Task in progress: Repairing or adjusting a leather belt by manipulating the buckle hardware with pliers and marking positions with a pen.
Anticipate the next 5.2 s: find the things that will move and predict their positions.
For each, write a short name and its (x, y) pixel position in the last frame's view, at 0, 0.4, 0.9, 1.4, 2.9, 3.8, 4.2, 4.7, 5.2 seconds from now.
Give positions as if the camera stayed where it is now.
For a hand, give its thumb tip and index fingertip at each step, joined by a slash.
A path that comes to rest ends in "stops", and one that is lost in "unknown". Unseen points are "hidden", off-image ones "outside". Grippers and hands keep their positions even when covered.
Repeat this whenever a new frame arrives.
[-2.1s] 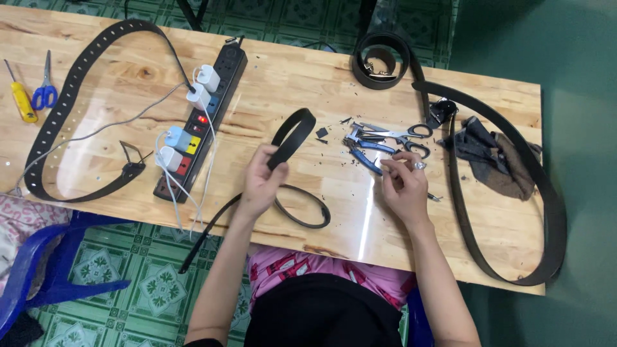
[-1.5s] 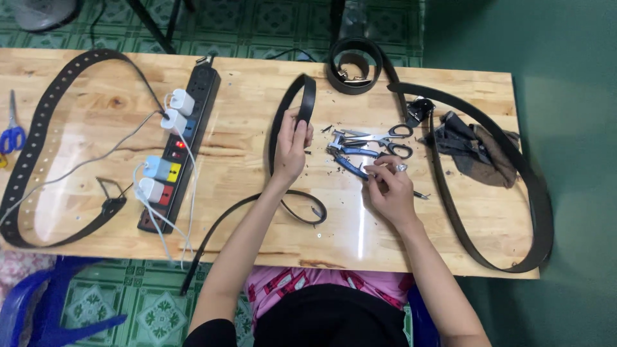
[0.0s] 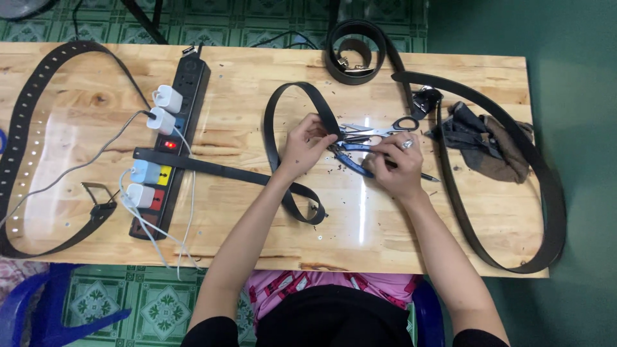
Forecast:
narrow black leather belt strap: (273, 159) (283, 162) (282, 160) (298, 126) (127, 262) (145, 272) stops
left hand: (336, 136)/(329, 126) (356, 162)/(349, 155) (351, 160)/(348, 151) (341, 133)/(348, 121) (11, 288)/(32, 267) (41, 273)/(35, 270) (43, 267)/(39, 263) (43, 270)/(41, 267) (41, 267)/(44, 262)
right hand: (378, 147)/(371, 150) (360, 158)/(356, 148) (359, 159)/(358, 154) (363, 158)/(362, 147) (360, 160)/(355, 155) stops

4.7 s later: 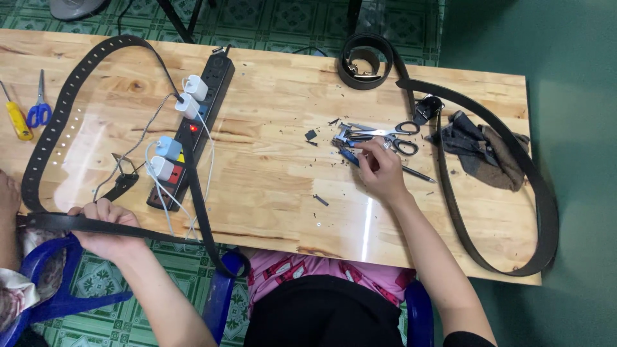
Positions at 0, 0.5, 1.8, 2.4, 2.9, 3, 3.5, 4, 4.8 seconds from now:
narrow black leather belt strap: (159, 236) (159, 234) (280, 189) (348, 160) (307, 187) (305, 187) (302, 183) (302, 182) (312, 190)
black pen: (417, 173) (417, 173) (417, 173) (417, 173) (417, 173) (417, 173) (417, 173) (399, 163) (405, 124)
left hand: (74, 219)/(73, 216) (73, 216)/(77, 211) (365, 171)/(366, 161) (378, 164)/(375, 135) (361, 145)/(368, 132) (356, 143)/(365, 128) (332, 126)/(342, 113) (316, 112)/(324, 107) (350, 142)/(351, 121)
right hand: (360, 154)/(355, 147) (359, 153)/(355, 146) (356, 168)/(363, 156) (404, 133)/(398, 139) (373, 139)/(376, 140) (372, 139)/(373, 139) (392, 132)/(391, 134) (405, 166)/(411, 160) (400, 123)/(418, 115)

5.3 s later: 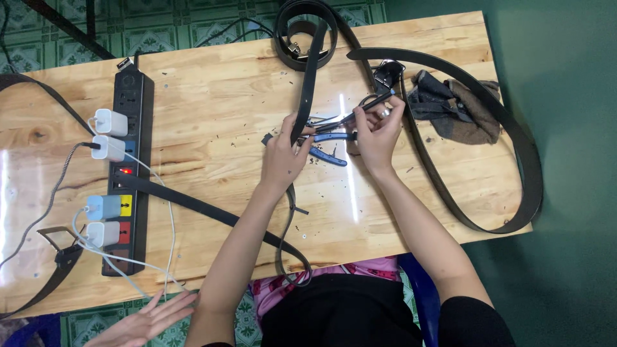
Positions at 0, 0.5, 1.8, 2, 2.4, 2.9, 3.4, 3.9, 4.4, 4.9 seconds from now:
narrow black leather belt strap: (291, 198) (291, 197) (210, 208) (164, 208) (161, 196) (168, 212) stops
black pen: (368, 106) (342, 127) (340, 165) (336, 168) (349, 176) (389, 169) (377, 109) (365, 109) stops
small metal belt buckle: (303, 127) (303, 127) (303, 127) (303, 127) (303, 127) (303, 127) (303, 120) (299, 125) (323, 139) (324, 135)
left hand: (309, 140)/(306, 115) (311, 142)/(304, 115) (86, 169)/(108, 169) outside outside (69, 258)/(21, 267) (316, 136)/(316, 132) (303, 131)/(298, 112) (316, 137)/(314, 131) (320, 144)/(314, 126)
right hand: (361, 110)/(382, 99) (331, 128)/(344, 119) (327, 137)/(324, 136) (325, 137)/(323, 137) (330, 136)/(328, 136) (348, 133)/(341, 126) (367, 118)/(367, 93) (355, 116)/(350, 107) (319, 149)/(320, 131) (327, 135)/(336, 136)

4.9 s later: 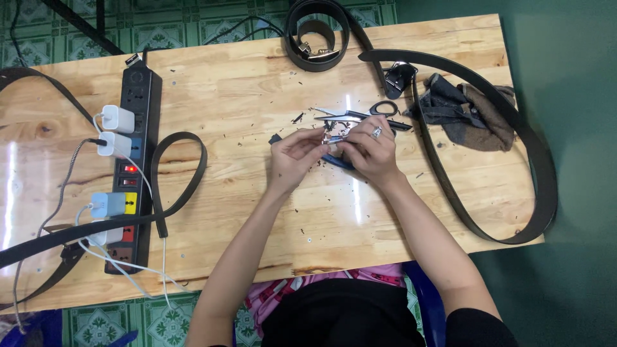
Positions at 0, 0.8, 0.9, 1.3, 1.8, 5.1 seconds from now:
small metal belt buckle: (333, 139) (331, 143) (329, 142) (315, 132) (300, 126) (332, 133)
left hand: (328, 149)/(323, 130) (336, 155)/(327, 138) (335, 153)/(326, 136) (305, 131)/(304, 121) (287, 122)/(288, 116) unknown
right hand: (337, 140)/(346, 141) (330, 143)/(333, 133) (329, 145)/(332, 138) (332, 138)/(334, 137) (353, 120)/(356, 123) (331, 137)/(336, 140)

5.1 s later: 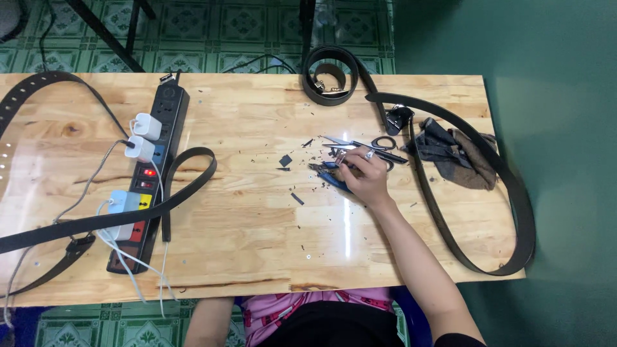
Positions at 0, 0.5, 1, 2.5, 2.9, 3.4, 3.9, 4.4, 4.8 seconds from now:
narrow black leather belt strap: (174, 203) (174, 203) (174, 203) (174, 203) (174, 203) (174, 203) (174, 203) (309, 244) (324, 263)

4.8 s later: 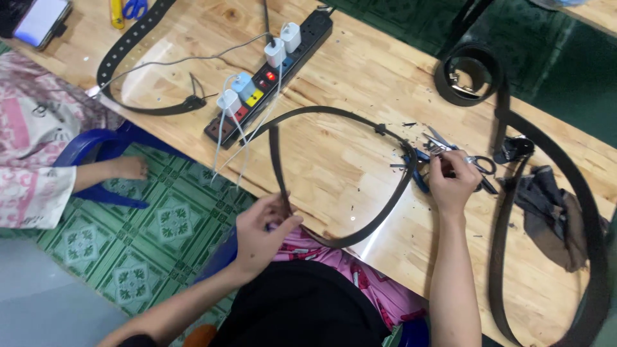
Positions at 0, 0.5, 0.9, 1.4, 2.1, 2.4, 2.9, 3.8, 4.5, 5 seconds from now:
narrow black leather belt strap: (376, 222) (369, 221) (365, 210) (360, 214) (361, 215) (361, 216) (362, 215) (364, 214) (357, 210) (358, 208)
small metal belt buckle: (435, 150) (444, 151) (448, 150) (450, 148) (448, 147) (447, 146) (447, 146) (452, 144) (450, 146) (446, 145)
left hand: (302, 217)/(288, 193) (402, 140)/(390, 112) (430, 139)/(433, 112) (423, 149)/(429, 126) (420, 153)/(429, 131) (421, 152)/(431, 131) (423, 153)/(432, 131) (424, 138)/(414, 159) (416, 137)/(417, 157) (413, 129)/(412, 152)
right hand: (437, 154)/(438, 156) (440, 156)/(446, 152) stops

